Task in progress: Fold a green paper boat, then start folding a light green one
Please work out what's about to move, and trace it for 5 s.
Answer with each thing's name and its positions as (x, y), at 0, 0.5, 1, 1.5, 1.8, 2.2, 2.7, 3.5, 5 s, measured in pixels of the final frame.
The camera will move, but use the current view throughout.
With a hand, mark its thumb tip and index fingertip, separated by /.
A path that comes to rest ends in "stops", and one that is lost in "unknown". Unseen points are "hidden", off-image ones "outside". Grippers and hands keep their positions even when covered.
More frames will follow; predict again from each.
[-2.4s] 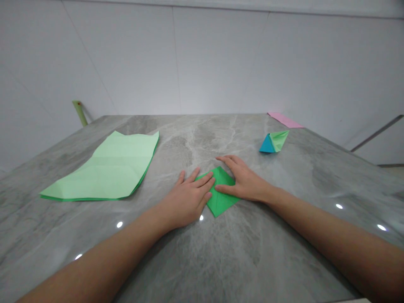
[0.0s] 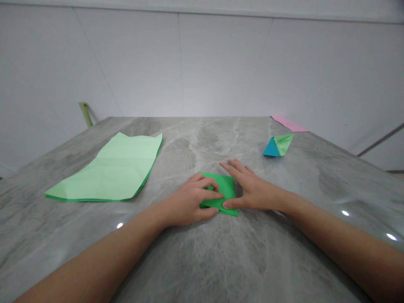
green folded paper: (218, 193) (217, 192) (221, 192) (226, 192) (226, 191) (223, 198) (223, 198) (221, 188) (214, 175)
left hand: (217, 212)/(226, 202) (218, 213)/(224, 206) (206, 198)/(220, 201) (223, 219)/(218, 203) (224, 220)/(219, 203) (215, 212)/(218, 200) (211, 209)/(226, 199) (198, 194)/(220, 185) (205, 162)/(214, 168)
right hand: (224, 207)/(220, 164) (230, 219)/(221, 166) (222, 215)/(217, 167) (222, 199)/(221, 159) (224, 188)/(227, 155) (222, 193)/(221, 158) (229, 181)/(233, 152) (225, 181)/(226, 172) (228, 177)/(218, 178)

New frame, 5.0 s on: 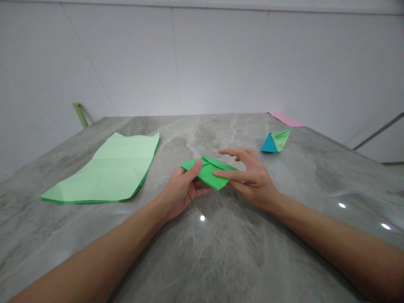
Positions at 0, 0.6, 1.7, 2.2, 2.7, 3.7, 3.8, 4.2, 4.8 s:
green folded paper: (211, 172) (212, 171) (213, 170) (211, 183) (209, 183) (220, 179) (220, 178) (223, 180) (224, 193)
left hand: (202, 159)/(211, 165) (196, 158)/(207, 163) (195, 164)/(206, 164) (197, 164)/(207, 171) (202, 165)/(209, 170) (213, 181)/(206, 191) (213, 180)/(207, 188) (212, 180)/(204, 194) (217, 185)/(209, 200)
right hand: (225, 174)/(214, 175) (218, 177)/(227, 185) (223, 176)/(219, 167) (230, 189)/(202, 177) (223, 192)/(199, 184) (217, 176)/(218, 183) (218, 174)/(220, 185) (220, 173)/(223, 189) (218, 179)/(221, 196)

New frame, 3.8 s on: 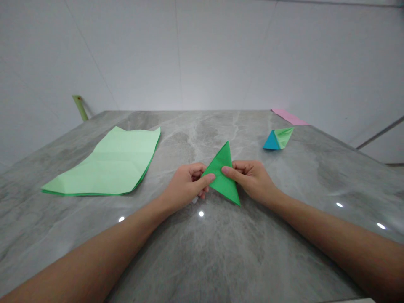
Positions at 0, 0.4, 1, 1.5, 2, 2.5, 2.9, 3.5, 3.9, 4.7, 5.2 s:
green folded paper: (223, 174) (225, 176) (227, 189) (227, 207) (227, 211) (221, 200) (218, 194) (212, 177) (196, 162) (217, 160) (215, 183)
left hand: (216, 176)/(209, 184) (215, 176)/(206, 190) (219, 181)/(211, 196) (225, 186)/(216, 201) (228, 189)/(218, 203) (222, 179)/(215, 194) (225, 181)/(215, 195) (211, 171)/(209, 185) (199, 159)/(196, 173) (225, 182)/(217, 182) (213, 186)/(210, 171)
right hand: (221, 170)/(222, 181) (223, 169)/(225, 186) (221, 175)/(223, 192) (226, 170)/(243, 195) (229, 167)/(241, 197) (220, 175)/(233, 199) (217, 186)/(233, 207) (216, 189)/(229, 206) (222, 211)/(232, 216) (218, 173)/(226, 185) (218, 191)/(215, 189)

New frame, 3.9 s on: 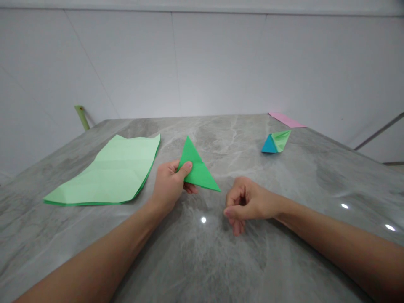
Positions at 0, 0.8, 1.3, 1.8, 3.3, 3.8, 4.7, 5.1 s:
green folded paper: (194, 168) (216, 166) (215, 189) (215, 191) (215, 190) stops
left hand: (198, 166)/(195, 179) (223, 188)/(216, 188) (213, 192)/(209, 177) (205, 207)/(224, 188) (207, 212)/(228, 195) (207, 211)/(228, 194) (207, 211)/(228, 194) (223, 218)/(225, 187)
right hand: (221, 217)/(232, 222) (216, 179)/(225, 191) (218, 197)/(215, 194) (218, 205)/(214, 197) (226, 189)/(222, 177) (229, 183)/(223, 178) (235, 173)/(233, 174) (234, 173)/(229, 173)

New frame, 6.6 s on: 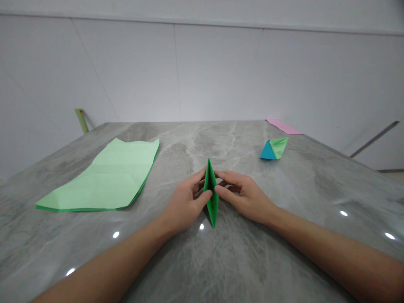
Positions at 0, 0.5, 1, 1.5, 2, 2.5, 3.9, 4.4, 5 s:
green folded paper: (211, 192) (216, 185) (215, 185) (214, 189) (221, 188) (219, 188) (218, 209) (216, 190) (217, 202)
left hand: (215, 192)/(219, 166) (208, 185)/(215, 171) (205, 189)/(215, 182) (217, 193)/(214, 192) (223, 203)/(217, 192) (221, 200)/(219, 192) (217, 198)/(212, 212) (216, 185)/(212, 193) (209, 197)/(211, 188)
right hand: (216, 189)/(206, 173) (224, 182)/(213, 166) (225, 184)/(218, 166) (220, 186)/(216, 171) (220, 179)/(219, 184) (217, 185)/(221, 196) (213, 193)/(218, 203) (218, 184)/(219, 192) (216, 189)/(230, 199)

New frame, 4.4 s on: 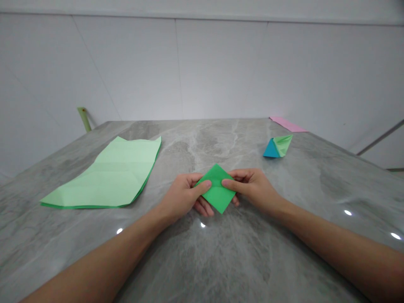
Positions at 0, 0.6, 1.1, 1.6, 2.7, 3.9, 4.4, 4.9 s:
green folded paper: (218, 189) (220, 200) (223, 201) (222, 201) (223, 205) (220, 201) (221, 201) (219, 197)
left hand: (218, 183)/(215, 191) (211, 195)/(214, 186) (221, 211)/(225, 192) (225, 215)/(224, 190) (226, 211)/(230, 208) (218, 222)/(230, 194) (214, 224)/(230, 195) (220, 218)/(215, 176)
right hand: (221, 182)/(222, 190) (218, 188)/(233, 197) (224, 194)/(225, 165) (224, 189)/(227, 160) (222, 185)/(231, 156) (219, 222)/(224, 164) (235, 207)/(238, 164) (224, 195)/(221, 184)

